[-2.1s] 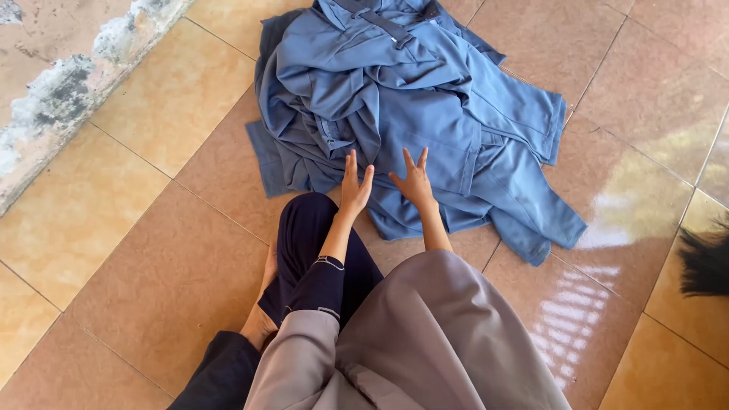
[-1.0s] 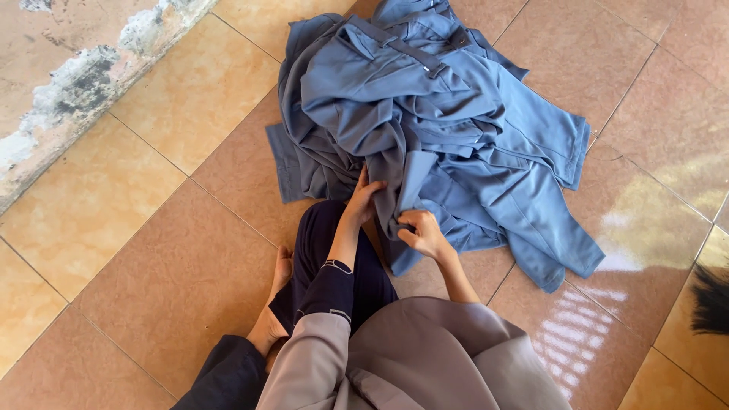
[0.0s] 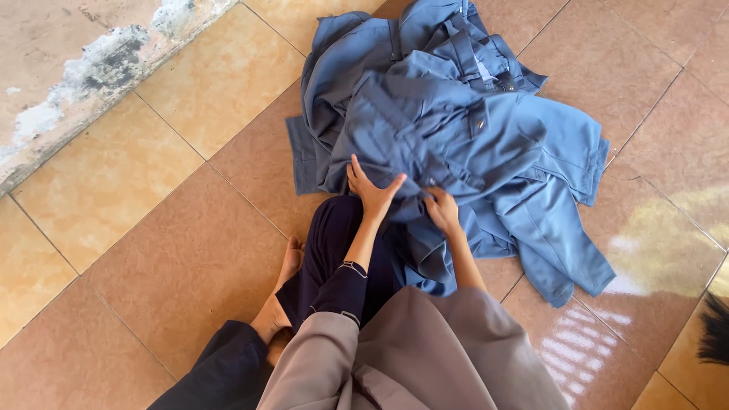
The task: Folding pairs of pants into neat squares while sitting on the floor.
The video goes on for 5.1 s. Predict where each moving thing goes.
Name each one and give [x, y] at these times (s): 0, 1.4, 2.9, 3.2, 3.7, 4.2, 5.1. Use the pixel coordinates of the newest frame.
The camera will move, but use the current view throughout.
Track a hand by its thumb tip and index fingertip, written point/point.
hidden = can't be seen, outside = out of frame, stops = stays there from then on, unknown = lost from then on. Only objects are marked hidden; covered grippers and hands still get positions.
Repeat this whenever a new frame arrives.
blue-gray pants: [404, 154] [375, 174] [164, 259] [161, 263] [162, 260] [153, 264] [163, 261]
left hand: [406, 178]/[352, 155] [376, 182]/[359, 162] [246, 286]/[209, 274] [239, 284]/[207, 273] [223, 277]/[206, 273] [202, 271]/[199, 287] [135, 303]/[148, 289]
right hand: [425, 195]/[419, 190] [401, 201]/[429, 148] [217, 292]/[233, 243] [204, 288]/[235, 241] [213, 281]/[236, 239] [214, 279]/[235, 243] [225, 275]/[238, 242]

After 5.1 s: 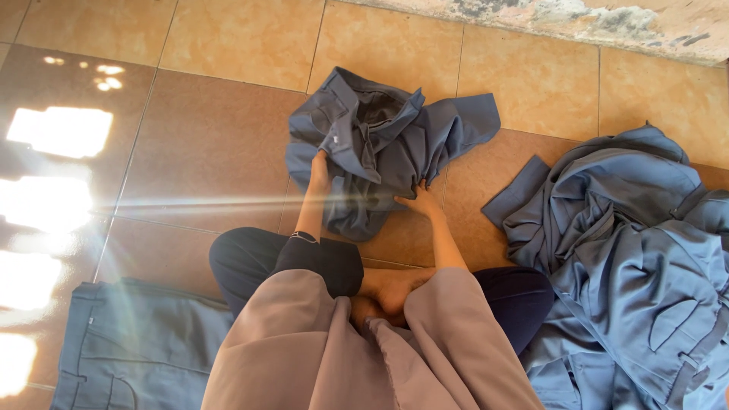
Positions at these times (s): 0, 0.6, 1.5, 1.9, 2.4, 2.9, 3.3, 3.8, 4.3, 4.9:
blue-gray pants: [376, 146] [391, 183] [399, 184] [404, 182] [394, 180] [402, 174] [386, 170] [365, 159] [357, 165] [352, 161]
left hand: [327, 147]/[339, 147] [336, 170]/[351, 168] [347, 191]/[351, 192] [370, 232]/[364, 158] [325, 138]/[321, 146] [384, 132]/[384, 154] [362, 118]/[362, 135] [303, 70]/[305, 97] [292, 69]/[296, 101] [281, 64]/[290, 93]
right hand: [391, 198]/[412, 186] [417, 216]/[434, 196] [445, 148]/[462, 148] [448, 160]/[445, 160] [463, 162]/[480, 158] [383, 152]/[386, 137] [381, 168]/[390, 132] [410, 185]/[400, 183] [382, 212]/[373, 200] [385, 217]/[385, 203]

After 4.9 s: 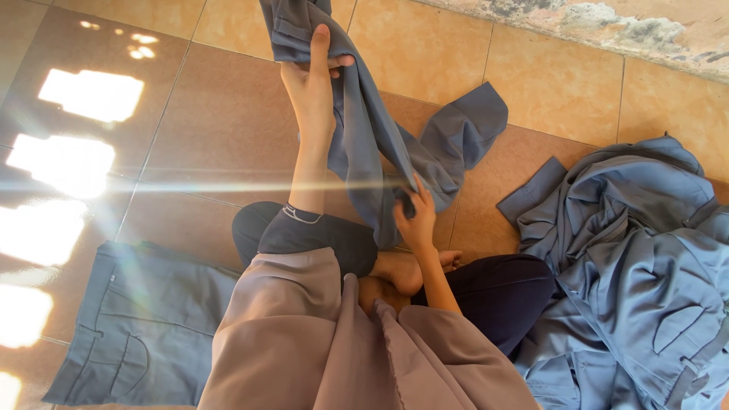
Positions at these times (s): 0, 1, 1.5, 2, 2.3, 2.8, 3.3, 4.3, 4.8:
blue-gray pants: [376, 137] [376, 137] [374, 154] [382, 143] [449, 81] [413, 146] [407, 147] [369, 143] [353, 144]
left hand: [324, 27]/[328, 58] [320, 31]/[328, 54] [325, 40]/[326, 73] [300, 41]/[297, 77] [264, 70]/[256, 43] [315, 156]/[291, 150] [383, 188]/[384, 168] [321, 85]/[324, 84] [277, 84]/[266, 64]
right hand: [398, 200]/[400, 186] [414, 183]/[417, 185] [380, 222]/[382, 213] [448, 169]/[457, 189] [595, 132]/[595, 136] [445, 209]/[446, 205] [443, 186]/[445, 185] [456, 191]/[467, 187] [465, 200]/[468, 197]

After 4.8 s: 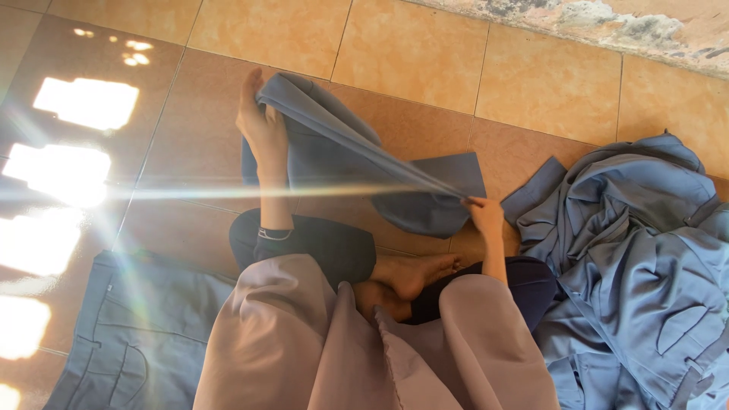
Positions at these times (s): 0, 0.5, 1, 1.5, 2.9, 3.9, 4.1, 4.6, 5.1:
blue-gray pants: [347, 148] [396, 94] [355, 136] [347, 139] [331, 145] [331, 140] [326, 138] [315, 135] [306, 135]
left hand: [268, 89]/[257, 70] [269, 65]/[205, 21] [309, 167]/[305, 153] [313, 177]/[308, 172] [319, 195]/[314, 180] [341, 174]/[338, 172] [342, 167]/[349, 172] [352, 183]/[357, 174] [310, 173]/[293, 161]
right hand: [462, 201]/[466, 198] [612, 169]/[626, 134] [473, 213]/[475, 203] [475, 219]/[484, 206] [487, 210]/[489, 208] [409, 193]/[418, 174] [384, 190]/[393, 171] [354, 200]/[362, 183] [410, 193]/[416, 187]

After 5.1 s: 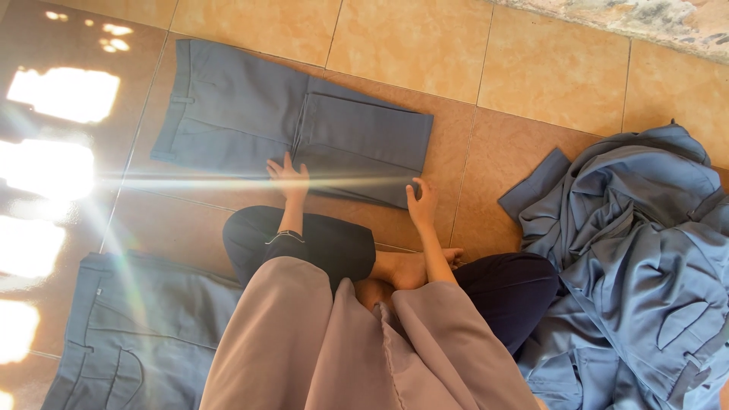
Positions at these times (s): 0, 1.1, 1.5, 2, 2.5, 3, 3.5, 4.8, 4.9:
blue-gray pants: [298, 125] [435, 163] [408, 158] [393, 156] [376, 148] [386, 143] [390, 133] stops
left hand: [304, 164]/[286, 153] [343, 179]/[331, 158] [348, 179]/[337, 160] [371, 168]/[364, 163] [333, 166]/[307, 148] [364, 194]/[379, 176] [341, 176]/[323, 156] [338, 171]/[329, 157] [344, 168]/[330, 156]
right hand: [407, 186]/[413, 179] [564, 183]/[577, 166] [444, 173]/[450, 172] [361, 183]/[363, 182] [415, 190]/[411, 171] [416, 203]/[418, 197] [413, 196]/[429, 187] [402, 185]/[417, 185] [403, 183]/[419, 185]

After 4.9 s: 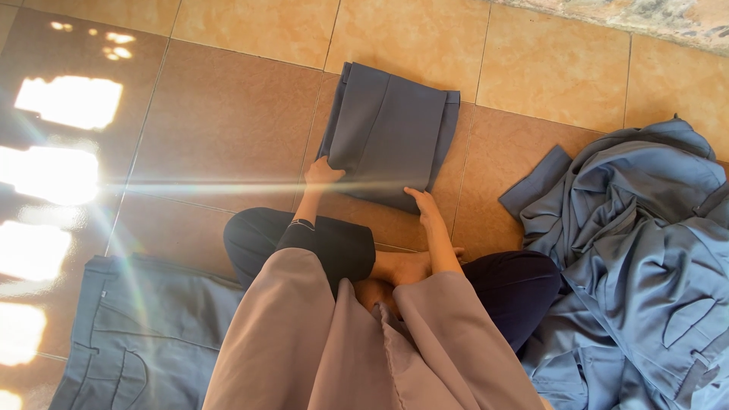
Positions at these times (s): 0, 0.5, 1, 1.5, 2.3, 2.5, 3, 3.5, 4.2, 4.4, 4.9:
blue-gray pants: [391, 137] [390, 140] [390, 142] [391, 150] [393, 162] [405, 162] [429, 146] [417, 152] [397, 159] [398, 162] [396, 177]
left hand: [341, 172]/[328, 160] [341, 176]/[323, 166] [349, 187]/[331, 169] [357, 183]/[344, 177] [359, 188]/[338, 156] [401, 197]/[380, 177] [369, 179]/[367, 170] [367, 193]/[350, 183] [362, 179]/[345, 170] [357, 164]/[340, 163] [355, 159]/[346, 154]
right hand: [400, 186]/[417, 188] [401, 185]/[415, 187] [411, 189]/[424, 186] [418, 185]/[431, 187] [420, 200]/[441, 187] [432, 183]/[454, 164] [365, 181]/[367, 159] [423, 186]/[430, 175] [431, 193]/[448, 191] [437, 179]/[447, 182] [437, 171]/[442, 172]

